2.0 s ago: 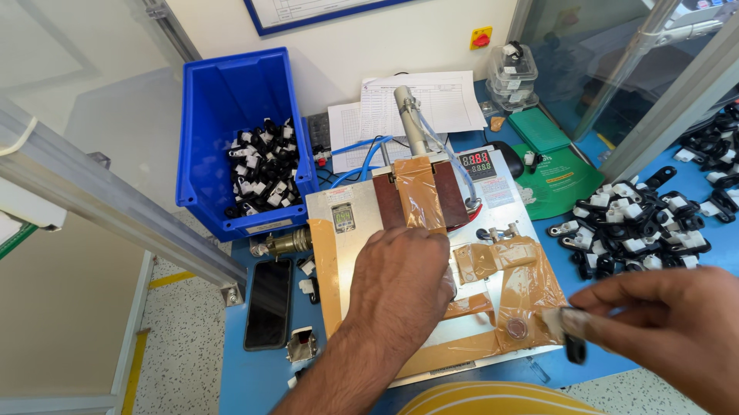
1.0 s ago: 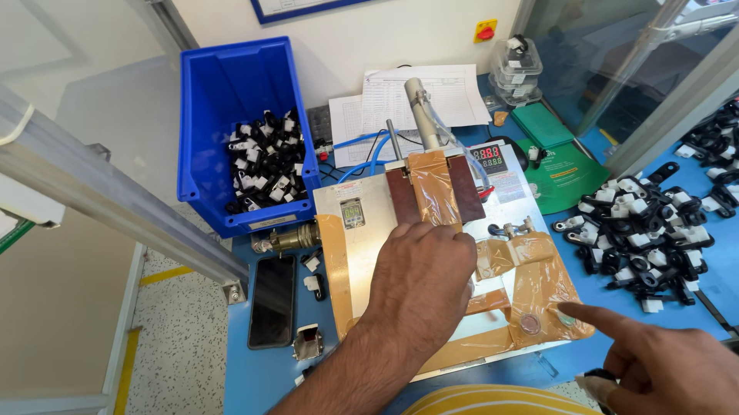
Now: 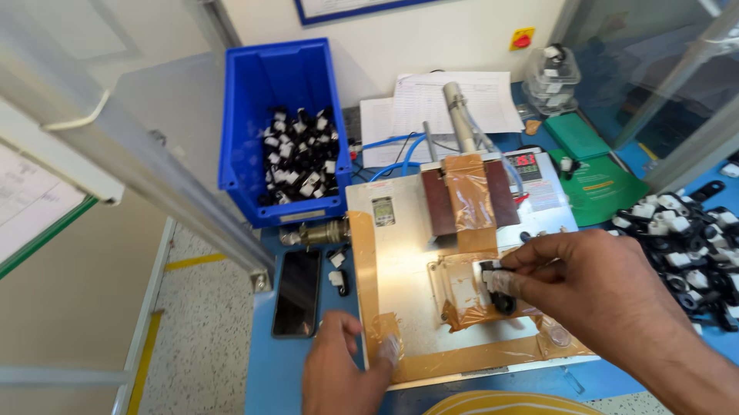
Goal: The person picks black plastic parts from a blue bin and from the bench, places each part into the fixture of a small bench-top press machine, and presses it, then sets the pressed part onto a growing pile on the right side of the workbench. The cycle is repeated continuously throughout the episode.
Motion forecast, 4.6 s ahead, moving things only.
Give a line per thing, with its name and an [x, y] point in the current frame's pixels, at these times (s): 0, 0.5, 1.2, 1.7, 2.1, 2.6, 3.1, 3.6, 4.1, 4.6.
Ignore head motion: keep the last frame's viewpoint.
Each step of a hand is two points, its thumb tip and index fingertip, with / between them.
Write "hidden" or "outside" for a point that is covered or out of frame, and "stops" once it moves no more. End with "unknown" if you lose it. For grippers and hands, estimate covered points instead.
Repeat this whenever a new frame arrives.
black plastic part with white clip: [498, 288] [494, 288] [492, 290] [489, 281] [489, 281] [489, 281] [489, 281] [487, 282] [484, 285] [481, 284]
left hand: [393, 342]/[355, 327] [396, 375]/[369, 373] [374, 332]/[343, 330] [392, 335]/[360, 325] [402, 323]/[374, 310] [429, 316]/[400, 301] [430, 315]/[404, 300] [475, 278]/[445, 266] [477, 274]/[444, 268] [473, 279]/[449, 271]
right hand: [506, 287]/[517, 272] [477, 273]/[491, 264] [478, 277]/[486, 264] [561, 316]/[576, 284] outside/[605, 342] outside/[594, 348] outside/[588, 345] [619, 352]/[640, 304] [615, 333]/[633, 307] [570, 177]/[579, 175]

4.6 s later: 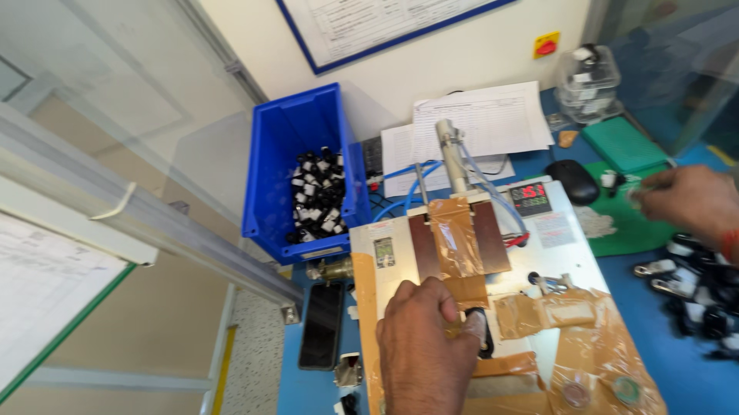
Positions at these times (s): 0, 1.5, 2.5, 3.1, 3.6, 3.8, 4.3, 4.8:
black plastic part with white clip: [480, 332] [482, 331] [494, 336] [369, 356] hidden hidden hidden hidden
black plastic part with white clip: [613, 181] outside [602, 383] [491, 338] [483, 333] stops
left hand: [476, 324]/[447, 316] [486, 328]/[465, 305] [492, 336]/[480, 309] [367, 354]/[358, 336] [286, 157]/[263, 145] [369, 289]/[355, 266] [424, 329]/[417, 302] [482, 353]/[477, 313]
right hand: [621, 191]/[635, 187] outside/[647, 376] [626, 378]/[647, 363] [506, 326]/[520, 317] [605, 373]/[634, 344] outside/[681, 382] outside/[678, 397] outside/[665, 397]

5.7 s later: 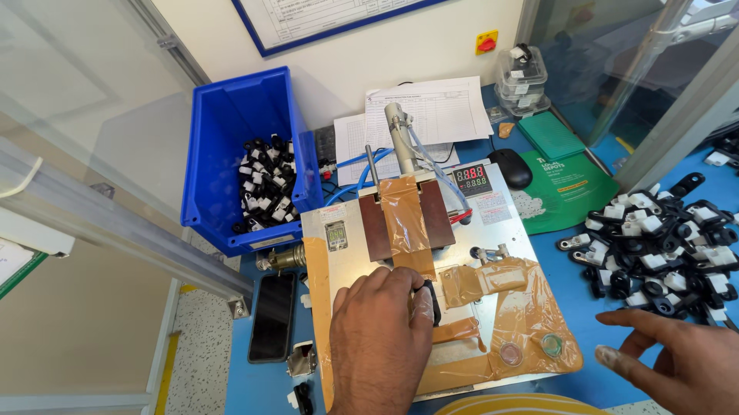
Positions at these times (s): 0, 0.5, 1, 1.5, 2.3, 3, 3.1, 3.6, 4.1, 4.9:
black plastic part with white clip: [574, 242] [574, 242] [574, 242] [551, 215] [537, 215] [527, 214] [545, 204] [629, 352] outside [604, 398]
left hand: [425, 295]/[416, 283] [417, 291]/[412, 301] [415, 293]/[412, 304] [415, 292]/[413, 305] [415, 298]/[414, 308] [422, 297]/[414, 297] [423, 295]/[412, 292] [427, 317]/[420, 309] [427, 314]/[422, 299] [435, 304]/[422, 297]
right hand: [603, 356]/[611, 324] [598, 278]/[607, 258] [588, 252]/[579, 226] [557, 228]/[565, 220] [556, 240]/[574, 224] [531, 219]/[532, 217] [554, 210]/[563, 208] [653, 368]/[657, 336] outside/[592, 366] [610, 391]/[615, 363]

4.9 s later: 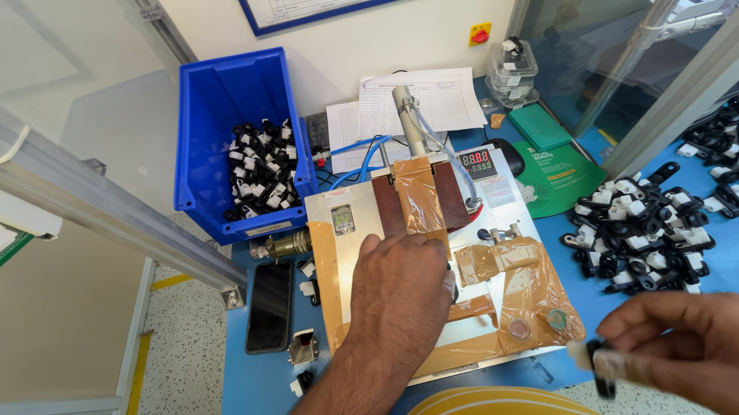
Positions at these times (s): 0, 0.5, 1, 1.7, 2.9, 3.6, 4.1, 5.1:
black plastic part with white clip: [453, 288] [348, 290] [191, 114] hidden hidden hidden hidden hidden
black plastic part with white clip: [599, 367] [450, 282] [445, 281] [445, 281] [439, 277] [436, 285] [436, 286] [439, 277]
black plastic part with white clip: hidden hidden hidden hidden hidden [625, 279] [617, 310] [597, 385]
left hand: [444, 284]/[431, 278] [341, 292]/[324, 285] [146, 71]/[100, 82] [401, 307]/[392, 271] [441, 276]/[429, 262] [428, 274]/[420, 271] [425, 274]/[417, 274] [446, 286]/[433, 272]
right hand: [601, 361]/[604, 336] [440, 275]/[460, 266] [483, 285]/[502, 260] [576, 402]/[582, 324] [589, 350]/[598, 304] [622, 293]/[632, 276] unknown

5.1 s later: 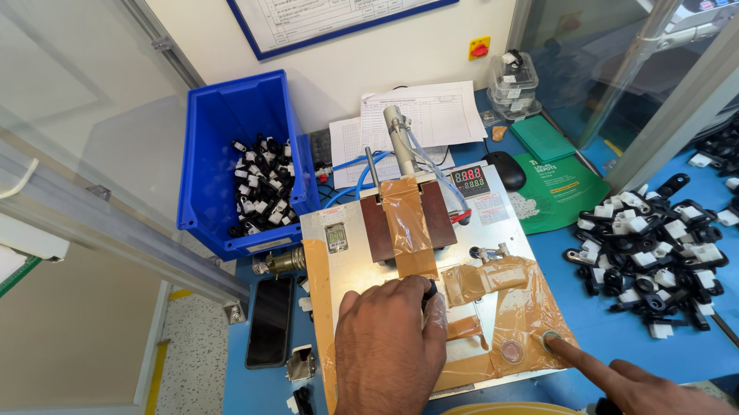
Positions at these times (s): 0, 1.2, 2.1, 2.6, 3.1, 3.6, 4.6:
black plastic part with white clip: [431, 295] [405, 309] [447, 307] [404, 267] hidden hidden hidden
black plastic part with white clip: [607, 407] [476, 307] outside [570, 374] [443, 314] [434, 305] [434, 302]
left hand: [437, 305]/[426, 290] [370, 275]/[360, 274] [435, 307]/[429, 302] [397, 266]/[388, 256] [279, 246]/[258, 232] [373, 391]/[339, 398] [340, 347]/[313, 351]
right hand: [593, 410]/[563, 347] [504, 310]/[518, 291] [570, 413]/[565, 323] [564, 371]/[569, 311] [457, 312]/[470, 291] [437, 295]/[450, 279] [446, 304]/[465, 282]

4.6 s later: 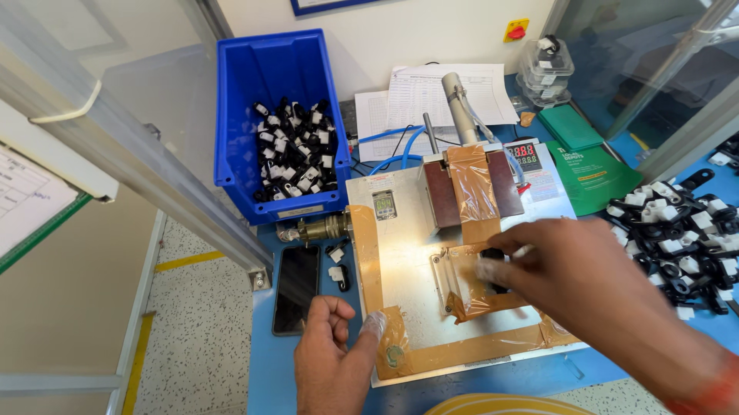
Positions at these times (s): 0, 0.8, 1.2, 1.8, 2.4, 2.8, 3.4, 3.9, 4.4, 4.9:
left hand: [380, 315]/[352, 318] [440, 289]/[413, 275] [472, 281]/[448, 266] [487, 278]/[460, 262] [402, 326]/[372, 323] [382, 362]/[351, 365] [393, 356]/[361, 360] [379, 327]/[349, 337] [389, 316]/[362, 318] [412, 303]/[383, 305]
right hand: [497, 275]/[512, 255] outside/[593, 331] [595, 392]/[577, 332] [598, 399]/[581, 332] [583, 400]/[556, 325] [588, 383]/[558, 327] [510, 269]/[530, 269] [509, 272]/[537, 277] [566, 326]/[590, 305] [615, 412]/[594, 336]

